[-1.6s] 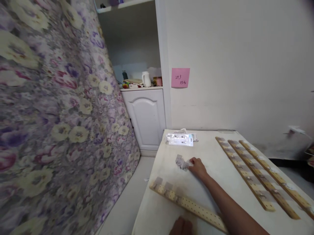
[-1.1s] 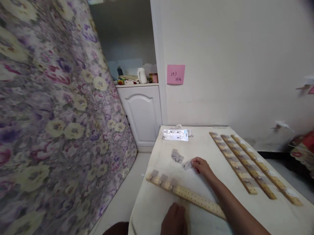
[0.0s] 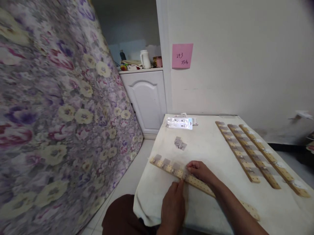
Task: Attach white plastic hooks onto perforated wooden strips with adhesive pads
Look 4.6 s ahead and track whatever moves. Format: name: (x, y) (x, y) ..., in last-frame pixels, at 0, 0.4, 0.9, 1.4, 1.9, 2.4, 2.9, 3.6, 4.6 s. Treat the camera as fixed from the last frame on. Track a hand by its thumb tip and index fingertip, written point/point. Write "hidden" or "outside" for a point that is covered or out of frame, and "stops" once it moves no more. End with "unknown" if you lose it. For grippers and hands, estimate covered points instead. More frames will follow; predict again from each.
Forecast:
right hand: (188, 170)/(187, 170) (189, 170)/(187, 170) (189, 171)/(187, 170) (189, 170)/(187, 170) (189, 169)/(187, 170) (187, 172)/(187, 170) (186, 174)/(187, 169) (189, 170)/(188, 167) (186, 147)/(186, 146)

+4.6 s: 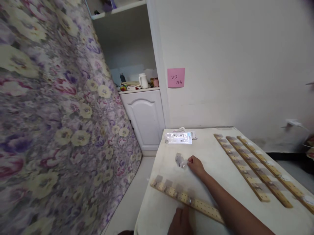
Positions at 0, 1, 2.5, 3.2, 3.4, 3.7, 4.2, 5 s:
clear adhesive hook: (183, 164) (207, 201) (206, 204) (205, 203) (205, 203) (205, 203) (205, 203) (205, 200)
left hand: (183, 225)/(187, 208) outside/(203, 219) outside/(206, 213) (202, 234)/(206, 213) outside/(206, 213) outside/(207, 213) outside/(206, 212) (197, 233)/(201, 214)
right hand: (189, 164)/(189, 163) (206, 197)/(208, 197) (209, 199)/(210, 198) (208, 198)/(208, 197) (208, 198)/(206, 195) (207, 201)/(206, 196) (207, 204)/(204, 195) (206, 183)/(205, 182)

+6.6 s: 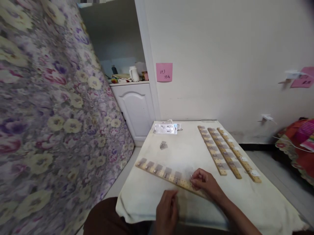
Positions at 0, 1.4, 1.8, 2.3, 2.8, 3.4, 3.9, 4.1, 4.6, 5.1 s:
clear adhesive hook: (190, 176) (189, 181) stops
left hand: (175, 200)/(179, 193) (187, 192)/(190, 193) (186, 196)/(190, 191) (184, 200)/(189, 186) stops

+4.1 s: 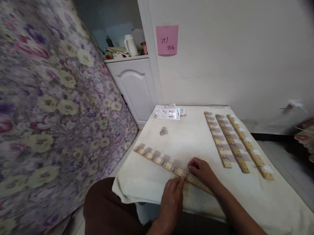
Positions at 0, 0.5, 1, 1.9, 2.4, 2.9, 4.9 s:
right hand: (191, 167)/(190, 169) (190, 168)/(190, 169) (191, 167)/(190, 169) (186, 173)/(189, 167) (187, 174)/(189, 168) (187, 174)/(189, 168) (163, 139)/(162, 134)

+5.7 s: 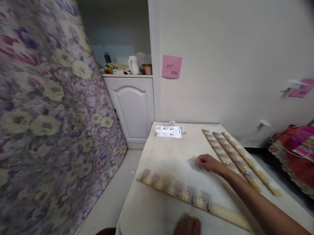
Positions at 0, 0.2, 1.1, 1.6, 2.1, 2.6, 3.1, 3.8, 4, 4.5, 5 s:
clear adhesive hook: (194, 163) (209, 174) (244, 202) (260, 219) outside (259, 229) (262, 229) (252, 221) (243, 214) (227, 207) (227, 206)
clear adhesive hook: (192, 163) (207, 173) (213, 177) stops
right hand: (199, 166)/(198, 167) (216, 178)/(213, 177) (252, 213)/(253, 212) (255, 211)/(253, 210) (248, 191)/(246, 192) (253, 203)/(257, 209) (268, 233)/(263, 229) (257, 220)/(251, 219) (245, 210)/(245, 210) (229, 201)/(228, 199) (230, 200)/(230, 200)

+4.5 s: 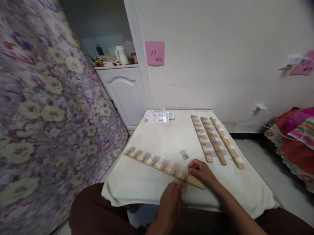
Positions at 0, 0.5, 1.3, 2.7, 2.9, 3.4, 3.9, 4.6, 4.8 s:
clear adhesive hook: (184, 155) (184, 155) (184, 155) (184, 155) (184, 155) (184, 155) (184, 154) (188, 161) (187, 167)
left hand: (178, 195)/(184, 186) (177, 196)/(185, 181) (177, 196)/(185, 181) (177, 196)/(185, 181) (177, 195)/(185, 181) (177, 196)/(184, 181) (177, 198)/(184, 188) (187, 178)/(185, 170) (188, 174)/(187, 171)
right hand: (190, 170)/(190, 170) (191, 170)/(191, 170) (192, 170)/(192, 170) (187, 174)/(188, 169) (187, 174)/(188, 168) (191, 167)/(191, 165) (188, 159)/(188, 159) (194, 170)/(193, 171) (193, 177)/(192, 179)

